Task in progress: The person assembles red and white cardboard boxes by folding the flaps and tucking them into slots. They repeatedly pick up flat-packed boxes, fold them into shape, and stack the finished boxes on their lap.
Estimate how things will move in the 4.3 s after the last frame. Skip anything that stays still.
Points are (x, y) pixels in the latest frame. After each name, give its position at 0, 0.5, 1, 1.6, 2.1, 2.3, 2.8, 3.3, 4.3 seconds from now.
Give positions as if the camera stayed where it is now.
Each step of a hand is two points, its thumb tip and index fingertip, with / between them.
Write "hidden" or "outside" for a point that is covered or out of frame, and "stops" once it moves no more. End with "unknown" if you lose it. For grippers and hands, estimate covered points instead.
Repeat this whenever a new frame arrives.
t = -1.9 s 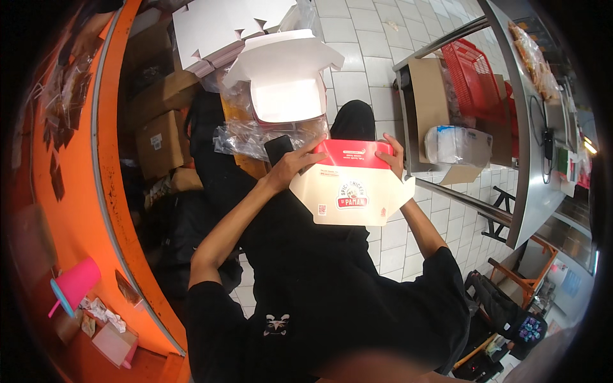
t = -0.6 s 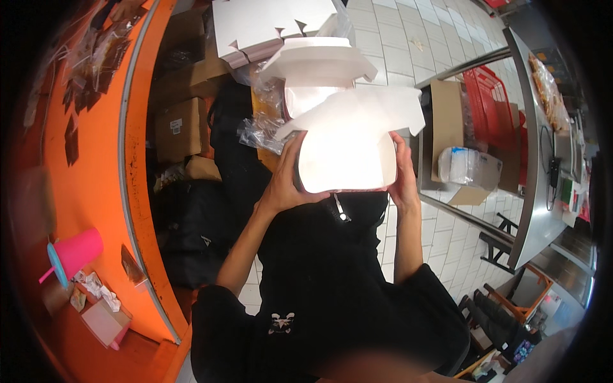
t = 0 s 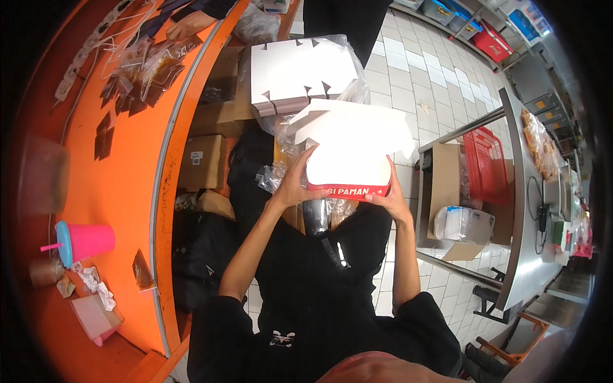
red and white Si Paman box: (349, 161) (377, 143) (360, 146) (329, 148) (328, 145) (323, 149) stops
red and white Si Paman box: (311, 110) (322, 142) (306, 177) (318, 184) (319, 184) (322, 180) (319, 186) stops
red and white Si Paman box: hidden hidden hidden hidden hidden hidden (288, 216) (310, 210) (310, 210)
red and white Si Paman box: hidden (326, 176) (300, 201) (317, 202) (319, 203) (323, 200) (292, 237) (318, 226) (318, 226)
left hand: (329, 194)/(316, 144) (312, 172)/(305, 162) (296, 177)/(286, 169) (282, 172)/(276, 167) (307, 207)/(291, 178) (308, 217)/(293, 188) (273, 254)/(264, 225) (285, 175)/(278, 169) (300, 180)/(299, 180)
right hand: (365, 197)/(383, 154) (389, 180)/(386, 165) (381, 174)/(374, 166) (347, 160)/(354, 158) (326, 185)/(335, 171) (325, 184)/(333, 176) (327, 184)/(333, 178) (344, 167)/(369, 154) (347, 179)/(337, 183)

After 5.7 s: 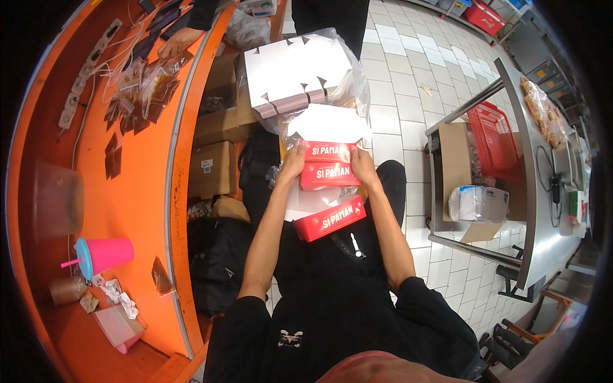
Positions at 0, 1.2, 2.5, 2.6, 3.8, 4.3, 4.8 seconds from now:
red and white Si Paman box: (328, 143) (324, 154) (326, 153) (325, 153) (331, 154) (330, 160) (331, 161)
red and white Si Paman box: (329, 173) (330, 188) (329, 183) (329, 184) (332, 185) stops
left hand: (301, 140)/(305, 149) (292, 157)/(300, 171) (297, 157)/(301, 165) (296, 158)/(300, 165) (300, 168)/(302, 175) (301, 175)/(300, 176) (302, 175)/(299, 157)
right hand: (352, 146)/(349, 150) (355, 153)/(350, 163) (358, 153)/(356, 158) (358, 153)/(355, 160) (360, 161)/(357, 169) (360, 168)/(366, 173) (359, 170)/(358, 161)

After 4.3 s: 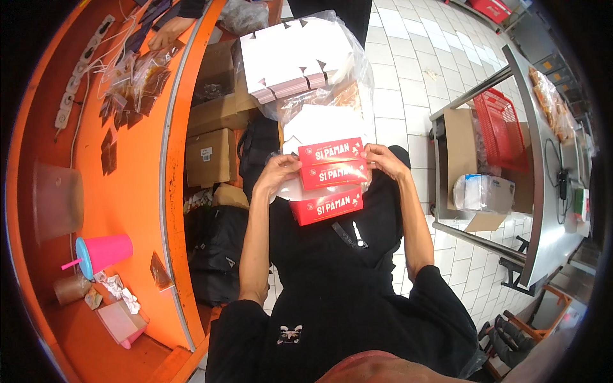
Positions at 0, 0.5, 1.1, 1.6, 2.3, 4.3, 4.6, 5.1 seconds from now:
red and white Si Paman box: (330, 146) (332, 146) (328, 143) (327, 142) (331, 132) (330, 148) stops
red and white Si Paman box: (333, 174) (334, 174) (331, 166) (330, 165) (336, 151) hidden (332, 162) (332, 162)
red and white Si Paman box: (321, 194) (321, 194) (321, 194) (321, 194) (316, 187) (313, 174) (311, 194) (316, 195)
red and white Si Paman box: (327, 207) (327, 207) (327, 207) (327, 207) (330, 207) (246, 180) (222, 172) (222, 172)
left hand: (301, 162)/(300, 163) (302, 162)/(298, 143) (296, 146)/(305, 144) (295, 145)/(303, 147) (311, 201)/(306, 200) (279, 219)/(262, 182) (262, 192)/(266, 177) (275, 199)/(271, 177)
right hand: (362, 154)/(368, 159) (361, 156)/(360, 147) (357, 141)/(351, 141) (357, 139)/(354, 142) (362, 122)/(359, 127) (361, 179)/(360, 158) (366, 185)/(360, 154) (359, 182)/(357, 164)

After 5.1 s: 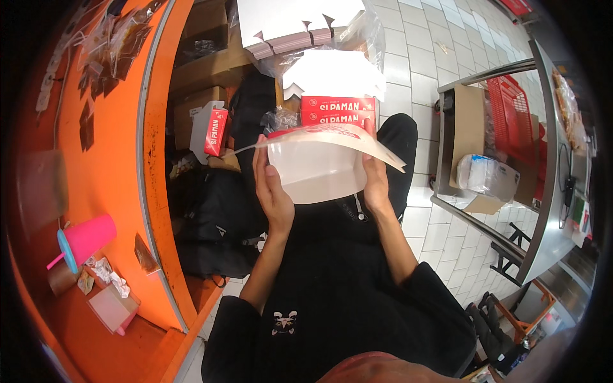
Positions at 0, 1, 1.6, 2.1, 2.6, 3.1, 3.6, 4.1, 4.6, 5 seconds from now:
red and white Si Paman box: (336, 101) (336, 101) (336, 101) (336, 101) (336, 101) (336, 101) (336, 101) (368, 127) (345, 115) (320, 116)
red and white Si Paman box: (337, 120) (337, 120) (337, 120) (337, 120) (337, 120) (337, 120) (337, 120) (335, 134) stops
red and white Si Paman box: (318, 165) (347, 60) (336, 83) (335, 82) (339, 86) (336, 89) (333, 93) (339, 96) (333, 98) (330, 101)
left hand: (270, 167)/(266, 141) (310, 64)/(308, 65) (302, 83)/(305, 96) (301, 83)/(302, 99) (304, 91)/(301, 102) (301, 97)/(300, 104) (297, 102)/(297, 106) (291, 101)/(291, 91) (294, 100)/(301, 95) (300, 103)/(308, 100)
right hand: (366, 152)/(364, 131) (376, 73)/(373, 69) (361, 90)/(362, 96) (359, 90)/(360, 109) (359, 95)/(365, 110) (366, 101)/(362, 107) (363, 106)/(374, 111) (349, 103)/(362, 86) (365, 97)/(355, 89) (376, 95)/(362, 91)

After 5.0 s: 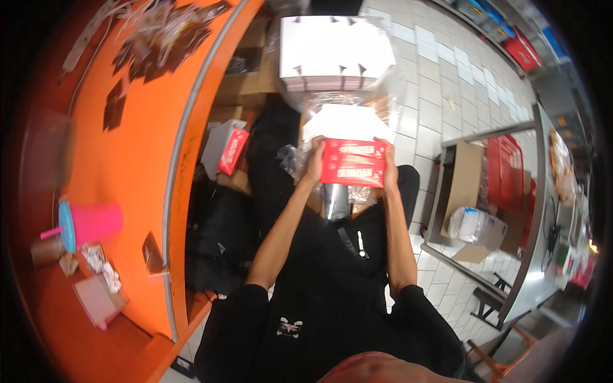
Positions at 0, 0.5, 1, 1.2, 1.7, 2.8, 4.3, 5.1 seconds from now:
red and white Si Paman box: (227, 149) (231, 144) (261, 135) (302, 140) (307, 181) (316, 156) (355, 126) (350, 130)
left hand: (320, 141)/(326, 139) (232, 147)/(222, 148) (259, 177)/(254, 176) (289, 186)/(281, 177) (251, 188)/(243, 139) (255, 144)/(259, 121) (326, 123)/(322, 134) (322, 128)/(319, 141)
right hand: (390, 146)/(378, 140) (400, 159)/(407, 145) (331, 154)/(347, 127) (331, 144)/(369, 115) (349, 165)/(381, 144) (372, 138)/(368, 130) (390, 126)/(375, 131) (375, 133)/(377, 158)

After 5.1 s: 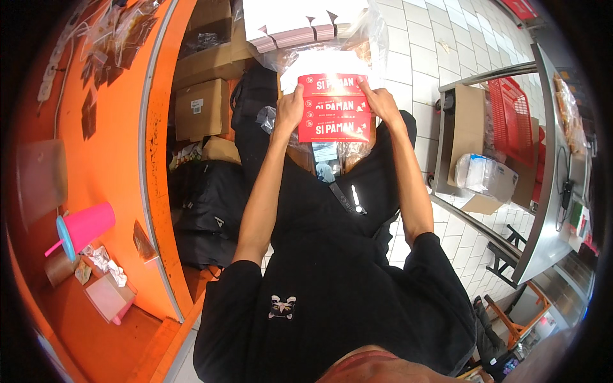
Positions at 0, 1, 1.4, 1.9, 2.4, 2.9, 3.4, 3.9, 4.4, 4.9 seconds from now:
red and white Si Paman box: (335, 114) (335, 114) (335, 114) (338, 122) (336, 116) (340, 123) (340, 149) (332, 151) stops
red and white Si Paman box: (334, 130) (334, 130) (334, 130) (337, 136) (336, 131) (339, 138) (338, 164) (332, 165) stops
red and white Si Paman box: (335, 104) (335, 104) (335, 104) (336, 114) (335, 108) (341, 114) (341, 141) (332, 143) stops
red and white Si Paman box: (331, 80) (334, 86) (335, 89) (336, 94) (335, 92) (340, 99) (339, 126) (329, 126) stops
flat white unfolded box blank: (303, 13) (303, 13) (303, 13) (303, 13) (303, 13) (303, 13) (303, 13) (303, 13) outside (250, 41)
left hand: (300, 83)/(301, 97) (304, 93)/(294, 106) (304, 96)/(299, 100) (296, 91)/(305, 89) (298, 90)/(305, 95) (304, 94)/(311, 100) (307, 120)/(311, 124) (283, 134)/(282, 125) (273, 164)/(275, 155) (227, 130)/(254, 110)
right hand: (359, 80)/(367, 106) (365, 93)/(362, 102) (364, 95)/(365, 102) (369, 92)/(359, 86) (370, 89)/(360, 92) (379, 92)/(364, 94) (379, 119)/(365, 122) (316, 58)/(321, 41) (301, 29)/(294, 19) (303, 58)/(290, 53)

